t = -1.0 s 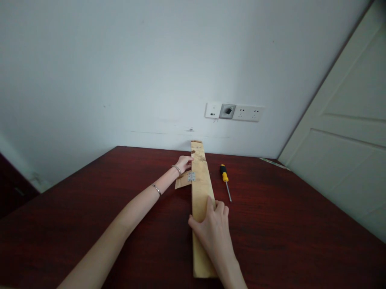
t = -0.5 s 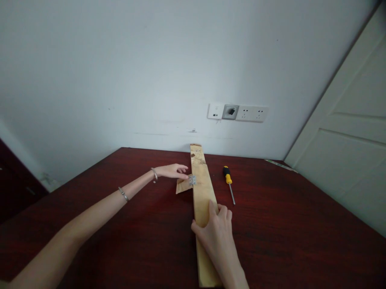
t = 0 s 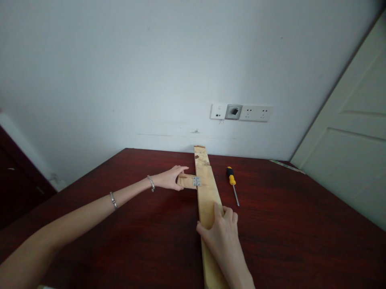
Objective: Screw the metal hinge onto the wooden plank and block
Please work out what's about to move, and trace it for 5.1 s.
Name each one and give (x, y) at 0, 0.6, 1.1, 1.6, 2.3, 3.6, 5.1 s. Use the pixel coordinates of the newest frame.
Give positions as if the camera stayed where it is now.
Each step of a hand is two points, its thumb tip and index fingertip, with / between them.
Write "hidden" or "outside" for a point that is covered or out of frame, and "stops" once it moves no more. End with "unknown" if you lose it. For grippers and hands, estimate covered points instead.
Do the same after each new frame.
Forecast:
long wooden plank with metal hinge: (209, 198) (206, 200) (206, 202) (212, 199) (229, 197) (327, 222) (324, 216)
small wooden block: (187, 181) (206, 180) (205, 185) (204, 182) (204, 177) (285, 201) (286, 201)
left hand: (182, 190)/(189, 169) (208, 188)/(214, 164) (209, 195)/(216, 173) unknown
right hand: (206, 221)/(212, 208) (204, 222)/(210, 209) (206, 223)/(211, 211) (211, 218)/(215, 210) (230, 214)/(234, 202) (348, 253)/(346, 236) (298, 206)/(296, 190)

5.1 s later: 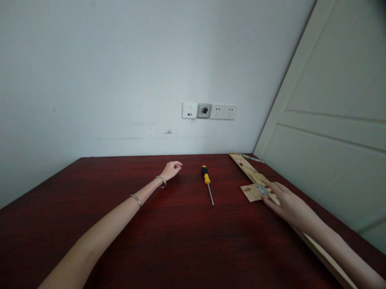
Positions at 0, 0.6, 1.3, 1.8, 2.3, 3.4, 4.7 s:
yellow and black screwdriver: (207, 179) (207, 179) (209, 176) (260, 160) (263, 169) (262, 169) (266, 173)
right hand: (261, 196)/(259, 181) (209, 175)/(212, 171) (207, 172)/(208, 171) (254, 157)/(254, 154) (260, 165)/(261, 165) (259, 163)/(259, 163) (184, 166)/(182, 170)

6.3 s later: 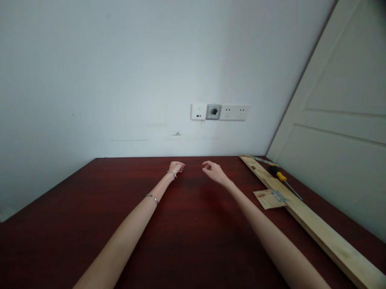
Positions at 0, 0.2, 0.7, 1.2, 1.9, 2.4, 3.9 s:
long wooden plank with metal hinge: (294, 206) (294, 206) (294, 206) (306, 215) (288, 205) (243, 203) (202, 219)
small wooden block: (267, 199) (267, 199) (267, 199) (272, 197) (256, 191) (218, 193) (181, 201)
left hand: (182, 167)/(185, 166) (195, 162)/(197, 162) (266, 198)/(257, 181) (274, 211)/(263, 192) (256, 204)/(251, 184) (218, 206)/(214, 185) (176, 212)/(181, 193)
right hand: (204, 169)/(202, 166) (233, 169)/(231, 163) (304, 216)/(315, 201) (302, 224)/(314, 223) (288, 219)/(301, 210) (244, 217)/(254, 207) (196, 225)/(216, 219)

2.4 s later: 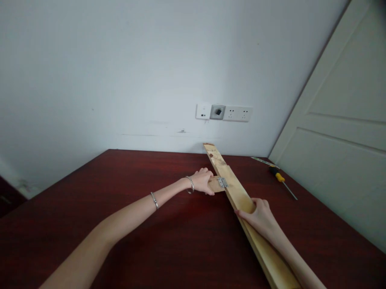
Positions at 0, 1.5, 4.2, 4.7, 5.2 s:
long wooden plank with metal hinge: (238, 196) (200, 203) hidden hidden (195, 206)
small wooden block: (215, 185) (181, 190) (177, 190) stops
yellow and black screwdriver: (280, 177) (280, 177) (274, 165) (243, 146) (207, 149)
left hand: (214, 197)/(213, 179) (176, 199)/(182, 184) unknown
right hand: (238, 208)/(248, 201) (194, 211)/(212, 208) (272, 166)/(274, 166) (241, 142)/(244, 141) (204, 148)/(211, 128)

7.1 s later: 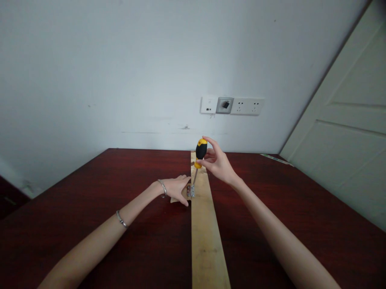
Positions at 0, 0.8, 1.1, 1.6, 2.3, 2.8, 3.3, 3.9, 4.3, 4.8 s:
left hand: (187, 208)/(192, 182) (186, 206)/(188, 190) stops
right hand: (198, 162)/(202, 138) (197, 163)/(200, 139) (198, 162)/(202, 137) (196, 163)/(199, 138) (195, 158)/(194, 144) (195, 156)/(195, 143) (194, 155)/(191, 140) (192, 158)/(190, 144) stops

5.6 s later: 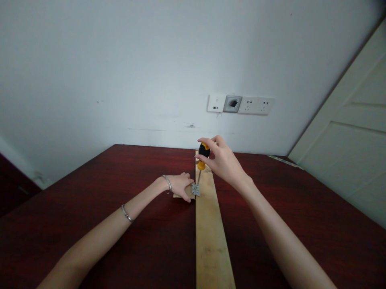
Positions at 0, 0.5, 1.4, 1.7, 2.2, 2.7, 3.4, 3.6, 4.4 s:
right hand: (199, 156)/(198, 142) (203, 156)/(198, 139) (203, 156)/(199, 138) (202, 154)/(198, 139) (200, 154)/(199, 134) (202, 154)/(199, 137) (199, 154)/(199, 139) (202, 154)/(199, 137) (201, 156)/(196, 139)

